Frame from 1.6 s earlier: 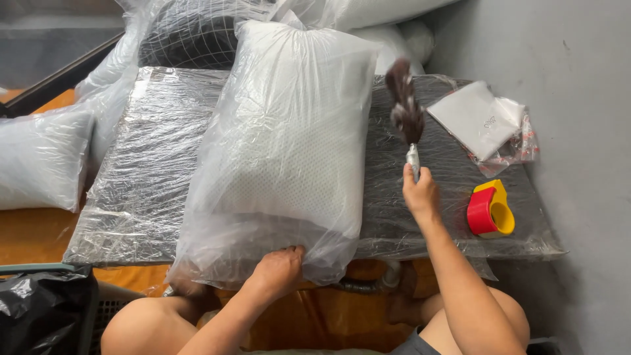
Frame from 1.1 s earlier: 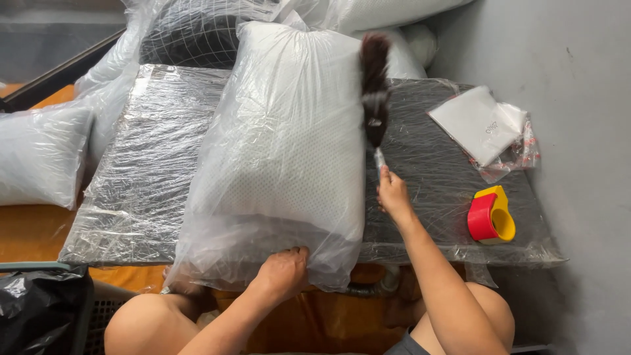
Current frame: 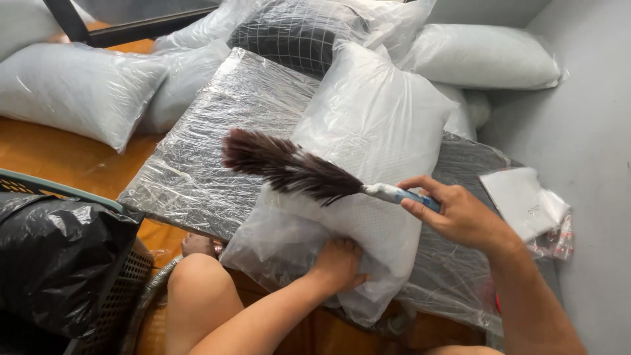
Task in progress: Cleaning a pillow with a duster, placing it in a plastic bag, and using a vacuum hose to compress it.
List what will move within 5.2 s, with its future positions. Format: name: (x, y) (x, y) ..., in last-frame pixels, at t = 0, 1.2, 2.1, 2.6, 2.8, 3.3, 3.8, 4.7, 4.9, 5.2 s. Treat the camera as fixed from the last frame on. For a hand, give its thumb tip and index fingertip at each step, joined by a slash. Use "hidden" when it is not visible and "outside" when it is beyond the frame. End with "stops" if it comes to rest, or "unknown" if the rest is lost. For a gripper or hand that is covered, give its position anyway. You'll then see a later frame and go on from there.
white pillow in clear plastic bag: (355, 173) (360, 177) (360, 167) (360, 167) (360, 167) (360, 167) (360, 167) (360, 167) (370, 161) (366, 164)
brown feather duster: (330, 182) (410, 114) (423, 211) (390, 219) (369, 235) (365, 257) (438, 189) (479, 204) (479, 213) (479, 213)
left hand: (367, 276)/(351, 248) (370, 283)/(355, 269) (254, 142)/(266, 147) (255, 142)/(286, 159) (261, 146)/(296, 154) (266, 153)/(274, 154) (246, 142)/(258, 150) (310, 159)/(270, 151) (329, 171)/(294, 160) (325, 167)/(295, 165)
right hand: (407, 207)/(399, 190) (447, 167)/(455, 160) (477, 286)/(462, 281) (439, 288)/(439, 285) (426, 301)/(428, 297) (431, 306)/(431, 300) (456, 279)/(445, 285) (462, 243)/(485, 243) (427, 227)/(419, 230) (406, 215)/(402, 222)

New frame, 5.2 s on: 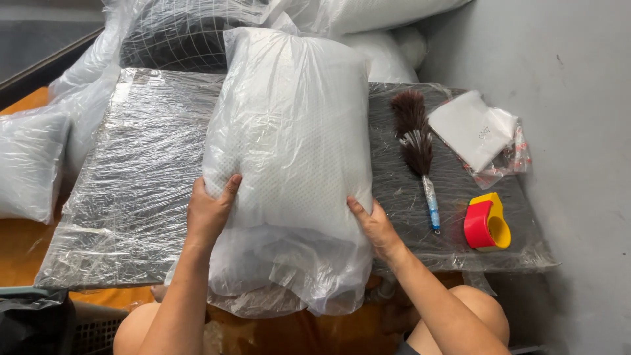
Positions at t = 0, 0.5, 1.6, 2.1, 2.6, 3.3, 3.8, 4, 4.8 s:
white pillow in clear plastic bag: (291, 153) (309, 149) (326, 133) (300, 143) (275, 161) (248, 202) (255, 185) (250, 189) (255, 181)
brown feather duster: (419, 160) (419, 160) (419, 160) (419, 160) (419, 160) (418, 156) (400, 134) (337, 137) (294, 307)
left hand: (242, 175)/(218, 182) (256, 168)/(232, 177) (298, 210)/(260, 206) (264, 208)/(262, 206) (150, 219)/(176, 217) (215, 269)/(158, 221) (286, 286)/(283, 258) (284, 286)/(275, 265) (8, 258)/(45, 257)
right hand: (343, 192)/(347, 197) (376, 186)/(379, 194) (347, 208)/(381, 177) (266, 261)/(274, 214) (272, 310)/(255, 272) (426, 212)/(436, 202) (415, 191)/(423, 193) (389, 219)/(390, 196) (375, 297)/(360, 282)

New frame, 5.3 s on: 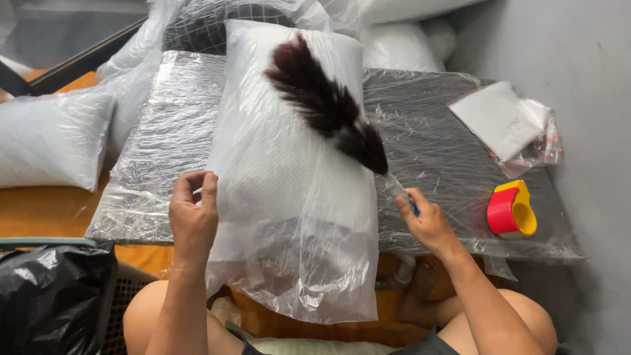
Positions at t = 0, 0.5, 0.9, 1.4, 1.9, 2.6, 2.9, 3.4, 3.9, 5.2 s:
white pillow in clear plastic bag: (294, 158) (291, 157) (298, 150) (300, 156) (302, 151) (264, 143) (264, 143) (293, 149) (311, 159) (320, 149)
brown feather duster: (350, 136) (395, 123) (270, 181) (250, 95) (363, 36) (316, 176) (336, 199) (405, 109) (343, 106) (323, 143)
left hand: (214, 176)/(211, 176) (326, 232)/(312, 230) (335, 224)/(323, 231) (342, 226)/(331, 229) (343, 225)/(332, 228) (245, 180)/(263, 182) (146, 147)/(163, 146) (255, 156)/(218, 157) (251, 150)/(217, 153) (260, 165)/(243, 140)
right hand: (396, 201)/(396, 201) (402, 175)/(411, 176) (352, 203)/(341, 183) (318, 104)/(322, 84) (393, 67)/(409, 71) (387, 215)/(394, 201) (405, 238)/(407, 231) (393, 177)/(394, 188) (366, 214)/(376, 230) (379, 209)/(385, 208)

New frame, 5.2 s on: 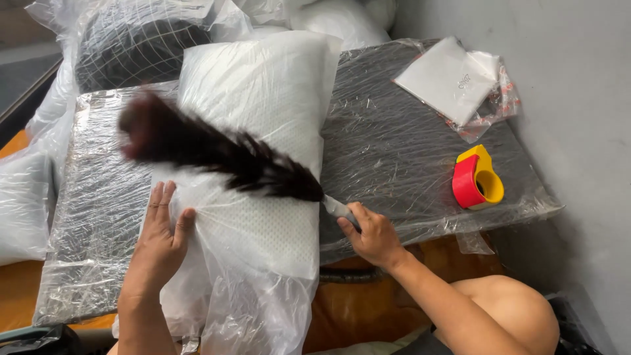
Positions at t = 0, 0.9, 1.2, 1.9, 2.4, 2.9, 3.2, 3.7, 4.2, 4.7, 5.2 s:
white pillow in clear plastic bag: (251, 177) (240, 186) (212, 186) (198, 158) (210, 159) (211, 151) (192, 155) (176, 169) (193, 180) (198, 206) (204, 204)
brown feather duster: (256, 168) (307, 120) (270, 162) (391, 106) (332, 86) (368, 79) (346, 62) (315, 109) (380, 127) (244, 178) (311, 118)
left hand: (191, 212)/(171, 185) (315, 304)/(316, 278) (233, 262)/(221, 284) (119, 218)/(114, 224) (155, 216)/(117, 212) (148, 212)/(72, 216) (152, 215)/(70, 218) (126, 214)/(61, 220) (141, 210)/(116, 217) (139, 207)/(108, 221) (127, 209)/(108, 213)
right hand: (339, 219)/(346, 215) (353, 196)/(359, 195) (347, 207)/(354, 197) (410, 154)/(416, 170) (379, 160)/(388, 140) (390, 139)/(395, 145) (354, 138)/(374, 124) (337, 182)/(354, 189) (395, 182)/(409, 198) (301, 268)/(299, 262) (339, 195)/(343, 208)

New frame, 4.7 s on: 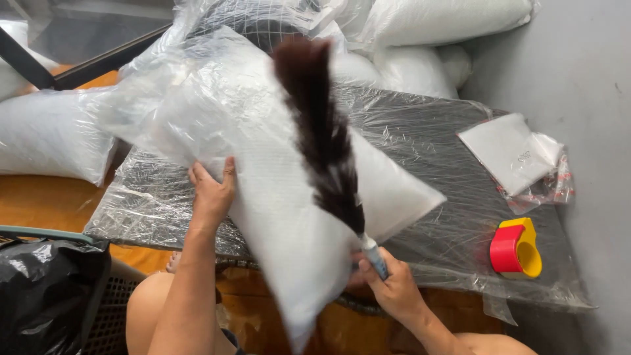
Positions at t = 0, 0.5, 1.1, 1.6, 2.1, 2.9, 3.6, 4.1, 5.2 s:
white pillow in clear plastic bag: (281, 177) (283, 178) (291, 195) (297, 188) (316, 199) (305, 202) (316, 201) (320, 204) (284, 168)
brown feather duster: (333, 168) (406, 138) (390, 164) (404, 149) (301, 281) (419, 155) (346, 187) (458, 175) (455, 173)
left hand: (232, 160)/(195, 162) (226, 157)/(200, 155) (240, 172)/(216, 161) (234, 174)/(211, 173) (245, 194)/(236, 172) (242, 192)/(229, 177) (248, 191)/(232, 173) (239, 208)/(234, 184) (179, 208)/(168, 227)
right hand: (360, 265)/(353, 261) (407, 215)/(403, 228) (414, 223)/(413, 246) (412, 212)/(403, 237) (386, 308)/(383, 304) (439, 223)/(443, 235) (414, 235)/(419, 237) (448, 225)/(472, 213) (408, 193)/(428, 165)

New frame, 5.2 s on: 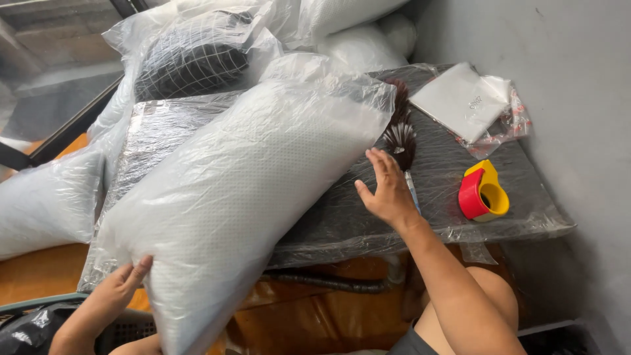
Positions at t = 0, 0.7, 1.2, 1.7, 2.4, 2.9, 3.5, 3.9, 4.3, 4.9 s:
white pillow in clear plastic bag: (242, 192) (239, 204) (253, 213) (275, 215) (285, 138) (279, 148) (270, 153) (286, 158) (279, 158) (279, 159)
left hand: (147, 260)/(147, 279) (248, 294)/(244, 294) (204, 252)/(218, 252) (211, 211)/(206, 214) (238, 111)/(217, 109) (307, 275)/(291, 207) (289, 267)/(275, 270) (291, 245)/(280, 234) (260, 243)/(259, 247) (297, 268)/(293, 262)
right hand: (358, 183)/(368, 151) (335, 283)/(349, 263) (340, 174)/(359, 144) (348, 270)/(369, 227) (365, 165)/(369, 150) (357, 206)/(386, 162) (363, 216)/(386, 220) (368, 234)/(363, 217) (405, 229)/(398, 227) (402, 229)/(397, 221)

